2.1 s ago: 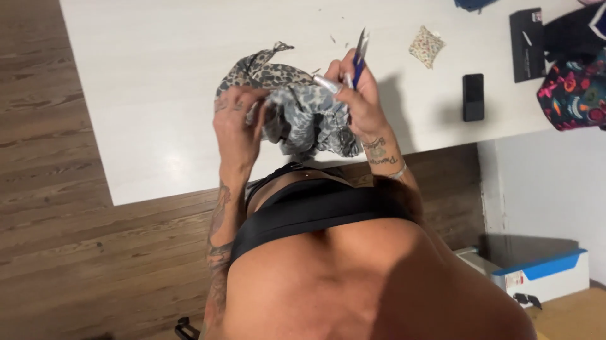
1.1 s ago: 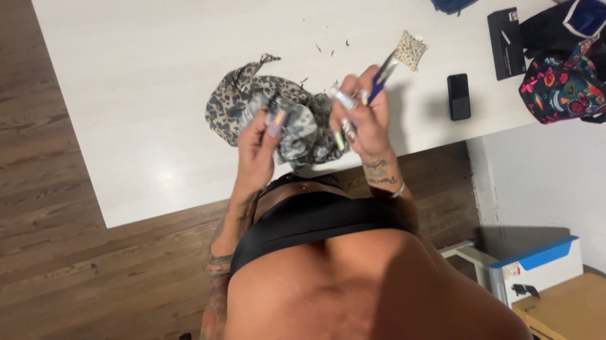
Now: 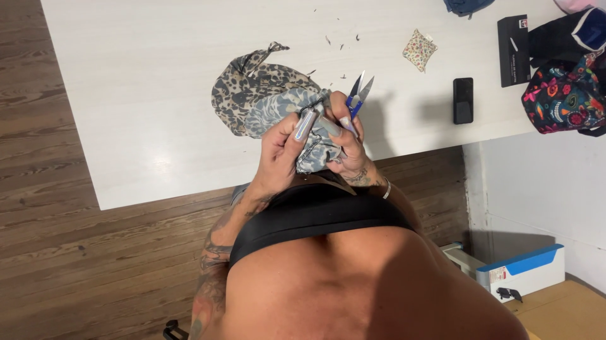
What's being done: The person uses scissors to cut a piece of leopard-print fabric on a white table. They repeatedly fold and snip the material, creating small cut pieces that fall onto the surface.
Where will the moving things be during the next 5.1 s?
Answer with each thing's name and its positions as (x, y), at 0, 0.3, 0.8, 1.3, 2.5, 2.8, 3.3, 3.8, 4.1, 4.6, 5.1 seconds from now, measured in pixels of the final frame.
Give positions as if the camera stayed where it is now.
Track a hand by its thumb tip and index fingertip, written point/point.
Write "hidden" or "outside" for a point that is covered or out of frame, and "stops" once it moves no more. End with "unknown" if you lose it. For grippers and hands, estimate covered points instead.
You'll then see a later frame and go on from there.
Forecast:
leopard-print fabric garment: (276, 109) (281, 109) (289, 107) (289, 111) (300, 108) (295, 99) (291, 96) (303, 69) (267, 87) (318, 94) (341, 85)
blue-handled thread snips: (357, 97) (365, 96) (387, 55) (410, 70) (413, 44) (412, 30) (406, 45) (352, 48) (406, 61) hidden hidden
left hand: (303, 128)/(294, 147) (277, 100)/(261, 89) (284, 118)/(289, 114) (234, 92)/(238, 111) (266, 97)/(246, 71) (324, 84)/(322, 59) (299, 81)/(297, 76) (299, 51)/(305, 39) (154, 65)/(143, 80) (221, 157)/(203, 140) (328, 93)/(328, 93)
right hand: (328, 124)/(342, 118) (334, 129)/(353, 116) (350, 89)/(370, 83) (371, 80)/(390, 88) (381, 51)/(401, 60) (374, 39)/(397, 50) (374, 32)/(393, 28) (330, 65)/(349, 38) (383, 82)/(399, 60) (366, 85)/(392, 93) (359, 84)/(393, 93)

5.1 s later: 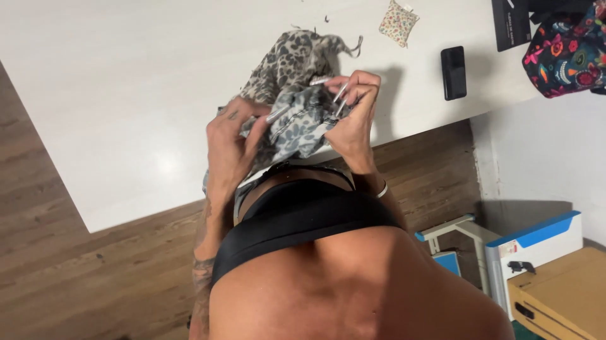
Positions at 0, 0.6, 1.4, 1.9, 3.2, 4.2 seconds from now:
leopard-print fabric garment: (289, 104) (270, 106) (259, 120) (247, 128) (232, 122) (229, 131)
blue-handled thread snips: hidden (361, 81) (390, 58) (358, 18) (361, 23) (321, 142)
left hand: (273, 116)/(275, 116) (225, 120)/(229, 120) (158, 113)/(155, 129) (116, 123)/(130, 134) (242, 134)/(250, 157) (262, 140)/(270, 156)
right hand: (311, 98)/(348, 103) (365, 83)/(348, 93) (362, 65)/(360, 72) (342, 41)/(319, 52) (365, 36)/(346, 43) (298, 142)/(311, 138)

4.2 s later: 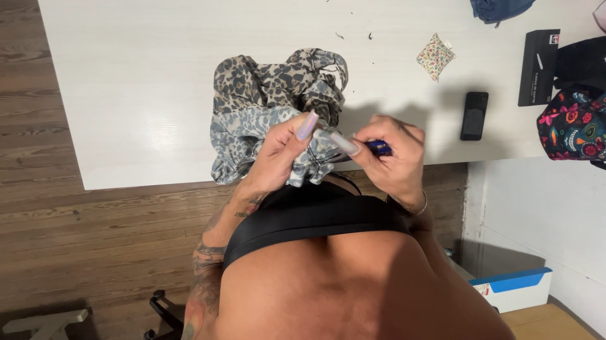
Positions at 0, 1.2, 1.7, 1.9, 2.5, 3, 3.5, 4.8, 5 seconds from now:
left hand: (304, 131)/(306, 148) (314, 132)/(324, 150) (310, 129)/(304, 150) (317, 132)/(309, 153) (318, 130)/(311, 154) (316, 130)/(310, 153) (316, 132)/(309, 154) (311, 125)/(306, 148) (313, 123)/(308, 149)

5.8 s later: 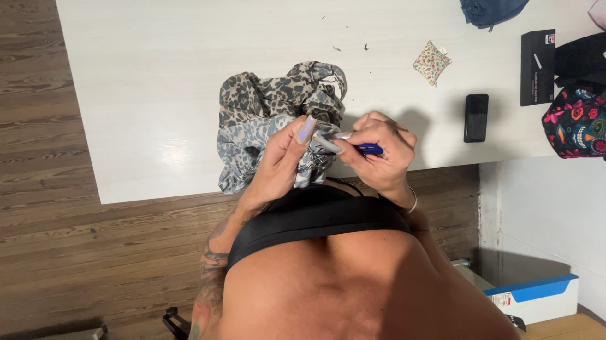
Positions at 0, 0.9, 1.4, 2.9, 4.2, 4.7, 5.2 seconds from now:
leopard-print fabric garment: (276, 120) (279, 121) (279, 118) (287, 110) (283, 111) stops
blue-handled thread snips: (360, 147) (365, 143) (401, 112) hidden hidden hidden hidden
left hand: (310, 128)/(309, 153) (313, 133)/(309, 157) (309, 121)/(313, 139) (299, 117)/(297, 123) (298, 125)/(301, 150) (300, 123)/(296, 146) (302, 121)/(302, 137)
right hand: (336, 139)/(350, 139) (341, 137)/(351, 140) (420, 115)/(396, 106) (328, 127)/(340, 146) (331, 126)/(336, 144) (325, 133)/(333, 148) (324, 125)/(330, 144)

